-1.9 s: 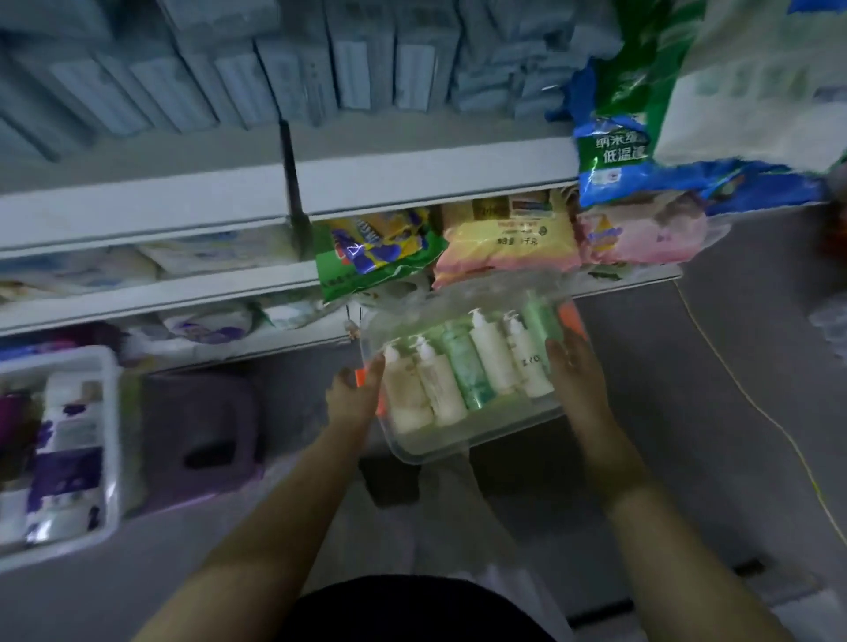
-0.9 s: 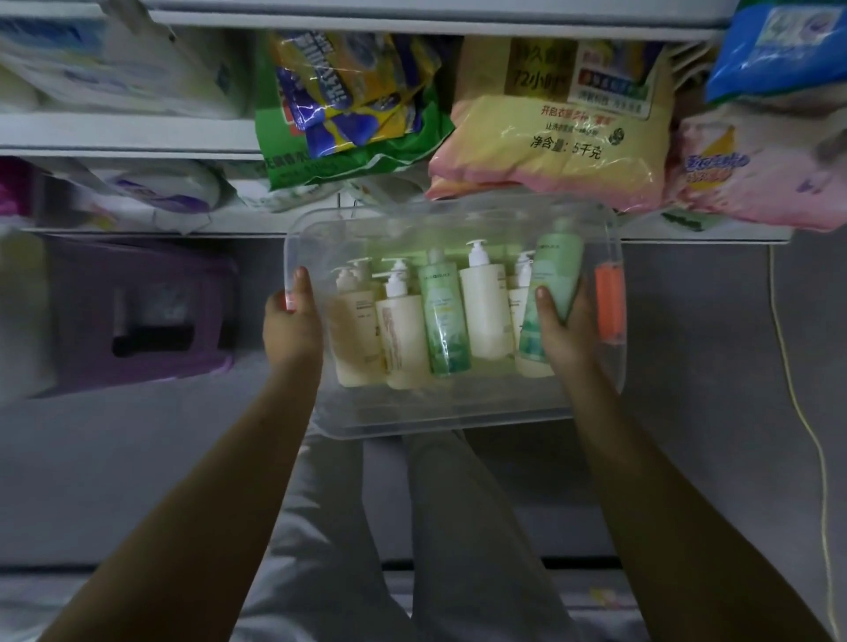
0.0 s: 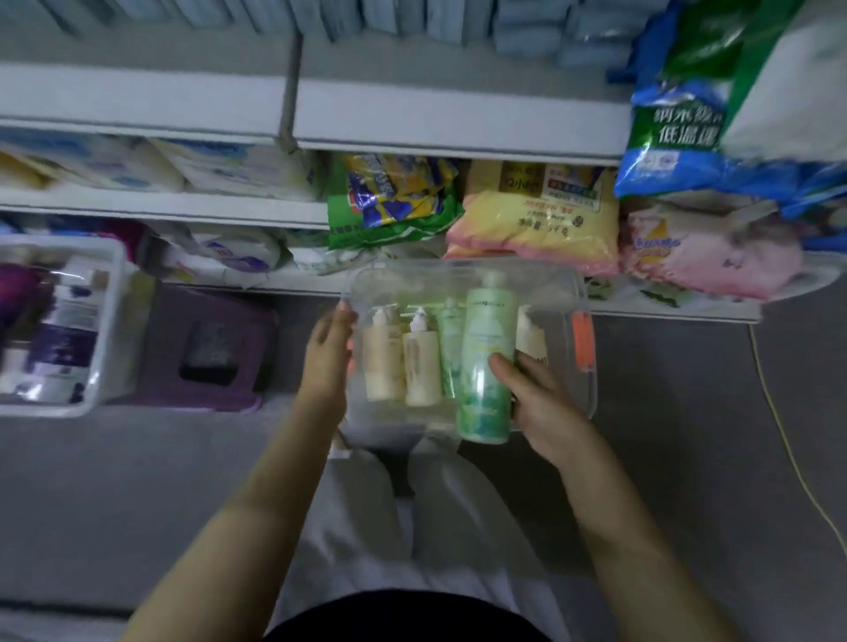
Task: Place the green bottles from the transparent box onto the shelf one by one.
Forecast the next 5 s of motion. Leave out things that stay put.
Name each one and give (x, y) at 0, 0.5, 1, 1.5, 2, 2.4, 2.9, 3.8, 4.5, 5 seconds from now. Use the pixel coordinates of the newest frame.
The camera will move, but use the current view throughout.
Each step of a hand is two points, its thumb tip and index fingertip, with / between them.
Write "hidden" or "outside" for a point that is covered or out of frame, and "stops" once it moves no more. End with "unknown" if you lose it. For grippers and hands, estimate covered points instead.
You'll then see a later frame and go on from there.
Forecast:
green bottle: (487, 360) (28, 501) outside outside hidden hidden hidden hidden hidden outside
left hand: (347, 301)/(358, 306) outside/(16, 427) outside outside unknown
right hand: (488, 361)/(474, 351) (19, 505)/(61, 447) outside outside outside unknown

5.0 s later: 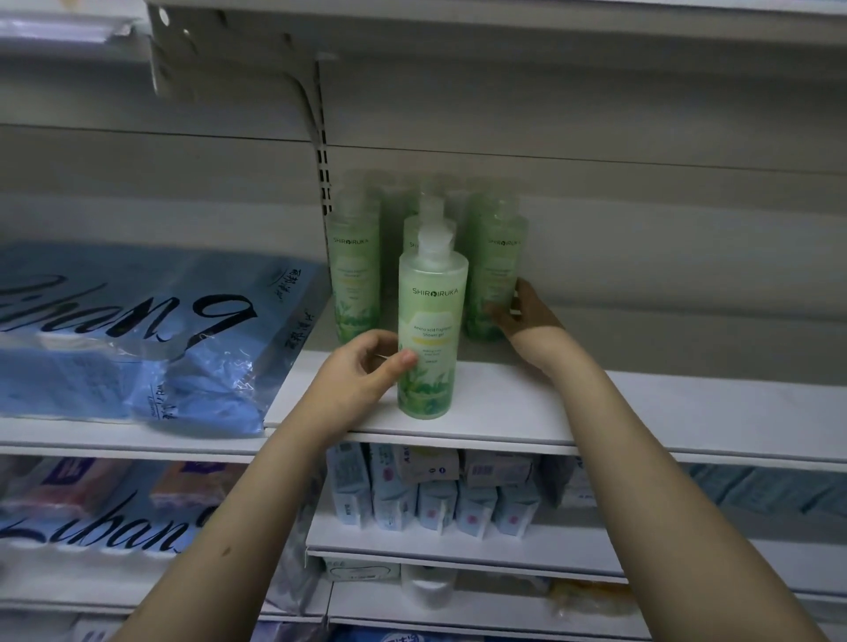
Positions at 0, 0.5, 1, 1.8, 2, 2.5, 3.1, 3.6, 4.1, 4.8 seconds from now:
left hand: (423, 352)/(414, 347) (420, 359)/(419, 356) (424, 360)/(419, 357) (356, 448)/(366, 433) (366, 551)/(381, 525) unknown
right hand: (484, 302)/(498, 278) (484, 295)/(493, 272) (486, 301)/(496, 277) (548, 492)/(543, 457) (561, 638)/(567, 601) unknown

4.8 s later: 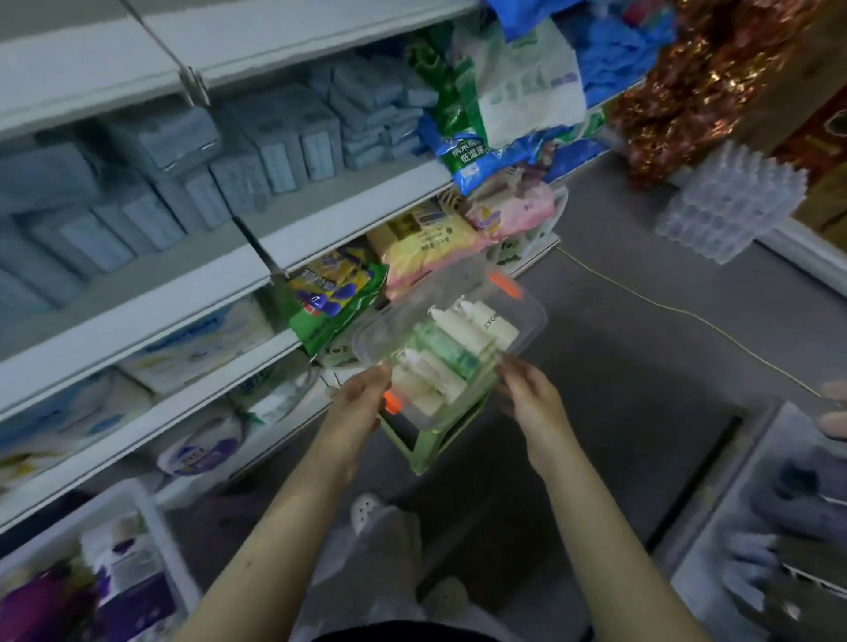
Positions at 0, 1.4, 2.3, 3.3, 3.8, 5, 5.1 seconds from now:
green bottle: (447, 349) (447, 349) (437, 341) (405, 416) outside hidden hidden
left hand: (384, 363)/(392, 371) (378, 371)/(385, 389) (377, 374)/(382, 394) (366, 424)/(373, 415) outside unknown
right hand: (499, 362)/(496, 354) (452, 337)/(451, 337) (441, 342)/(443, 348) (421, 432)/(397, 412) outside unknown

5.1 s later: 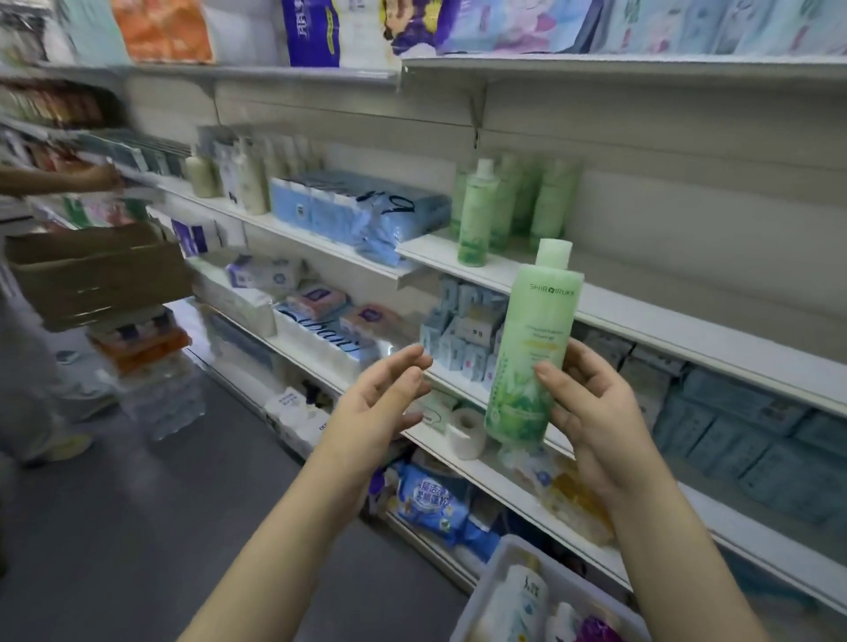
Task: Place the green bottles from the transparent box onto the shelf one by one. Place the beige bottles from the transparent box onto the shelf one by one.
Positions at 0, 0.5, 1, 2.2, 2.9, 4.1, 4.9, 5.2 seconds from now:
green bottle: (533, 347) (500, 261) (530, 230) (526, 227) (538, 221) stops
left hand: (412, 372)/(422, 348) (398, 262)/(403, 247) (475, 215)/(469, 207) (465, 227)/(476, 223) (471, 230)/(476, 225) (367, 211)/(388, 208) (359, 270)/(391, 271) (409, 401)/(466, 414)
right hand: (541, 373)/(539, 337) (496, 273)/(505, 256) (526, 238)/(535, 222) (505, 245)/(529, 230) (521, 239)/(539, 227) (445, 230)/(456, 219) (395, 337)/(426, 336) outside

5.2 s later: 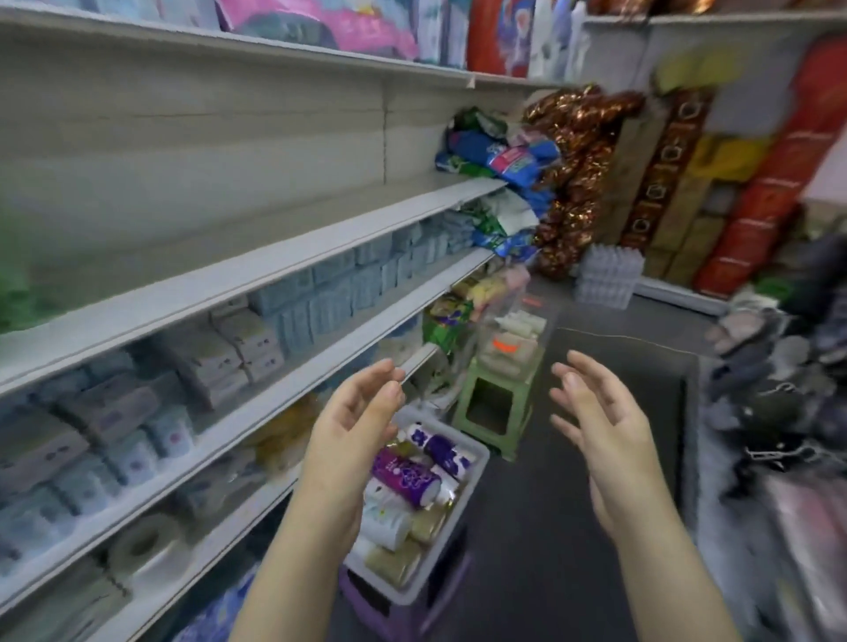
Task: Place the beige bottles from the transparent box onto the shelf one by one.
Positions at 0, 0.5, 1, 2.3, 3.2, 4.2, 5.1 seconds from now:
left hand: (395, 389)/(397, 361) (605, 339)/(608, 328) (570, 279)/(573, 274) (520, 289)/(525, 293) (506, 322)/(511, 336) (498, 334)/(504, 345) (498, 333)/(499, 351)
right hand: (569, 375)/(569, 353) (729, 344)/(730, 327) (655, 282)/(655, 272) (557, 276)/(556, 276) (526, 298)/(524, 302) (516, 324)/(516, 328) (522, 315)/(518, 318)

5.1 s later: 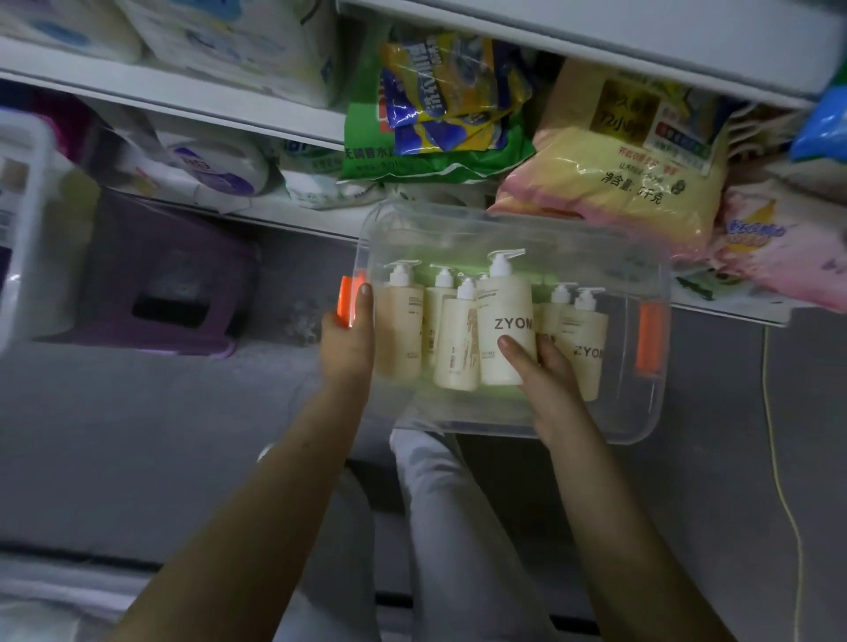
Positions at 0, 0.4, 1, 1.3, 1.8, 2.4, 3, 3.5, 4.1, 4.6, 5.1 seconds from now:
beige ZYOME pump bottle: (506, 327) (229, 468) hidden hidden hidden hidden hidden hidden hidden hidden hidden
left hand: (362, 286)/(350, 307) (156, 441)/(206, 435) unknown
right hand: (499, 340)/(506, 329) (213, 530)/(250, 442) unknown

